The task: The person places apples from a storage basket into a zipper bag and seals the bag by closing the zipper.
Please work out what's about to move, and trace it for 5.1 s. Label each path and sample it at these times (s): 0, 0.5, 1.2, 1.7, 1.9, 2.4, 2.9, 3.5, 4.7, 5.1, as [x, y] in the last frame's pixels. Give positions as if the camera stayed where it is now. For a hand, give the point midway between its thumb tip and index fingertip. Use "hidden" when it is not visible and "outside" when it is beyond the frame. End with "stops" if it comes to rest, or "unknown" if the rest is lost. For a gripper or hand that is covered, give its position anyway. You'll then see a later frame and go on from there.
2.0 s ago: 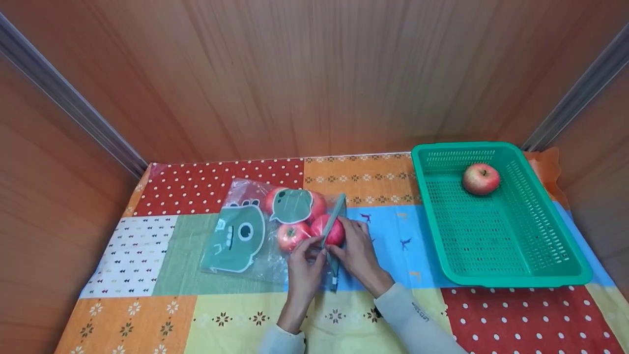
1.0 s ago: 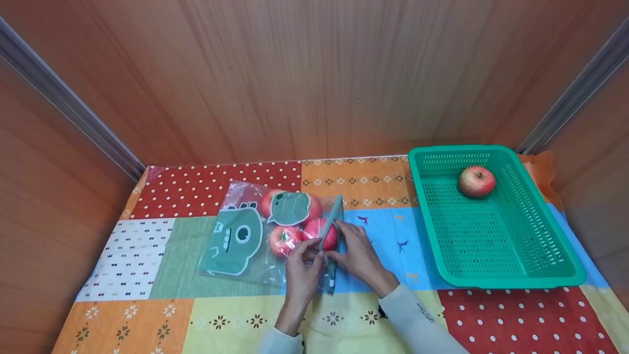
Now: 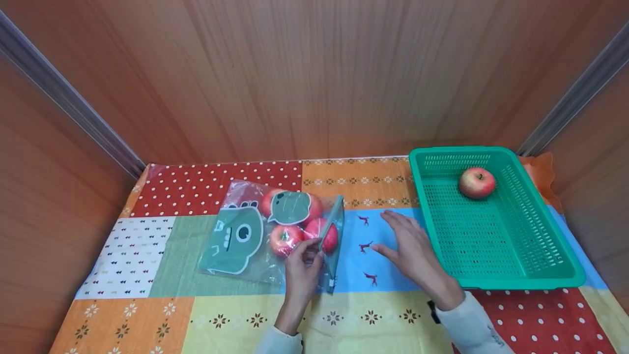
red and yellow apple: [477, 183] [477, 183] [477, 183] [474, 183] [473, 182] [471, 182] [471, 182] [471, 182] [468, 192] [467, 195]
right hand: [373, 231] [416, 212] [455, 192] [464, 182] [465, 181] [464, 179] [463, 181] [465, 180] [462, 190] [460, 195]

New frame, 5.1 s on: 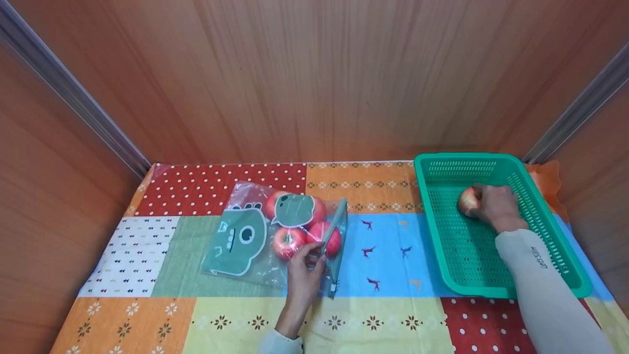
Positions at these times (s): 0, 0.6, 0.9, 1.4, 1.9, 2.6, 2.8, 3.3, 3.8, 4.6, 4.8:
red and yellow apple: [472, 202] [471, 204] [471, 205] [470, 209] [470, 213] [465, 207] [464, 203] [432, 207] [399, 231] [368, 246] [363, 246]
right hand: [465, 202] [466, 207] [465, 208] [463, 208] [465, 209] [460, 205] [460, 203] [429, 210] [395, 235] [362, 249] [356, 248]

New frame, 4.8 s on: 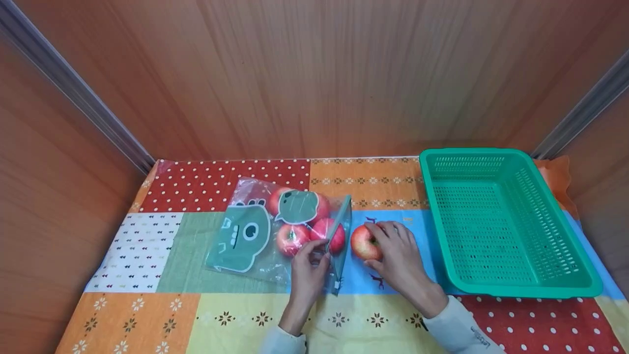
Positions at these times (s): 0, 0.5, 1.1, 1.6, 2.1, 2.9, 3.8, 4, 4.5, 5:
red and yellow apple: [368, 242] [359, 240] [344, 241] [337, 242] [329, 239] [326, 237] stops
right hand: [360, 244] [352, 241] [337, 241] [330, 238] [328, 238] [334, 239] [345, 203] [345, 202] [343, 197] [340, 198]

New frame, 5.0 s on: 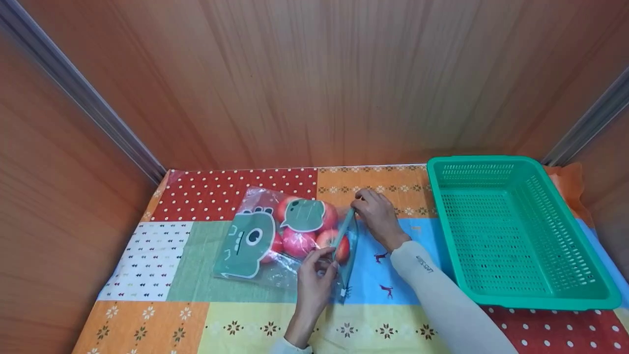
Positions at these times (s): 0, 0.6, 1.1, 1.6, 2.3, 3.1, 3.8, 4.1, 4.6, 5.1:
clear zipper bag with green cartoon print: [285, 242] [285, 242] [286, 241] [286, 242] [286, 242] [287, 241] [291, 239] [294, 238] [299, 235] [303, 231]
left hand: [333, 257] [335, 273] [327, 293] [328, 292] [326, 291] [327, 294] [326, 283] [323, 275] [311, 266] [295, 253]
right hand: [347, 207] [349, 206] [350, 207] [350, 206] [351, 206] [353, 208] [357, 209] [362, 211] [365, 209] [370, 208]

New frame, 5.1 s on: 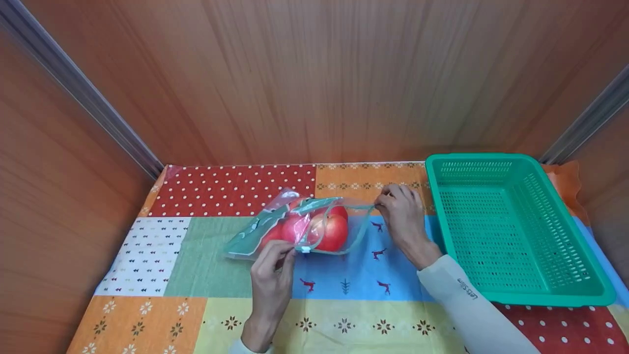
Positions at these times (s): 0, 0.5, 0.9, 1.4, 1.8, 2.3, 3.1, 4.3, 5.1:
clear zipper bag with green cartoon print: [302, 227] [313, 223] [320, 222] [331, 223] [341, 225] [352, 225] [360, 229] [374, 224] [373, 226]
red and yellow apple: [329, 230] [327, 222] [328, 219] [333, 220] [338, 225] [344, 231] [357, 238] [369, 239] [372, 243]
pinkish red apple: [298, 229] [294, 223] [297, 226] [299, 234] [302, 238] [307, 243] [319, 250] [333, 253] [336, 257]
left hand: [294, 249] [283, 237] [273, 230] [271, 222] [278, 218] [279, 212] [281, 208] [304, 201] [302, 204]
right hand: [369, 205] [384, 205] [392, 205] [407, 200] [424, 199] [442, 191] [465, 186] [471, 172] [444, 175]

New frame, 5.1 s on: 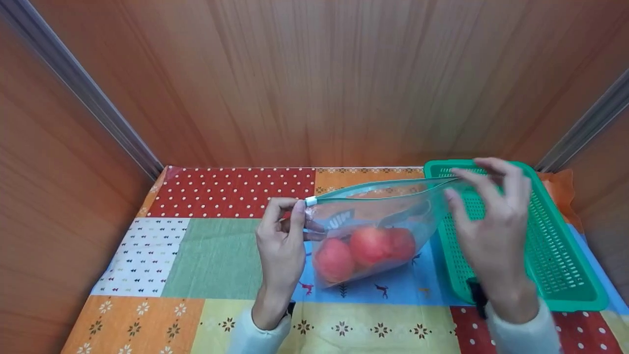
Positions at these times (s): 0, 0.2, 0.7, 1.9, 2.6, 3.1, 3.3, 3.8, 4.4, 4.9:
left hand: [302, 207] [300, 207] [299, 207] [294, 206] [292, 206] [291, 207] [291, 209] [291, 209] [285, 209] [288, 214]
right hand: [441, 180] [368, 209] [299, 203] [338, 193] [363, 189] [394, 190] [405, 190] [427, 187] [452, 185] [459, 191]

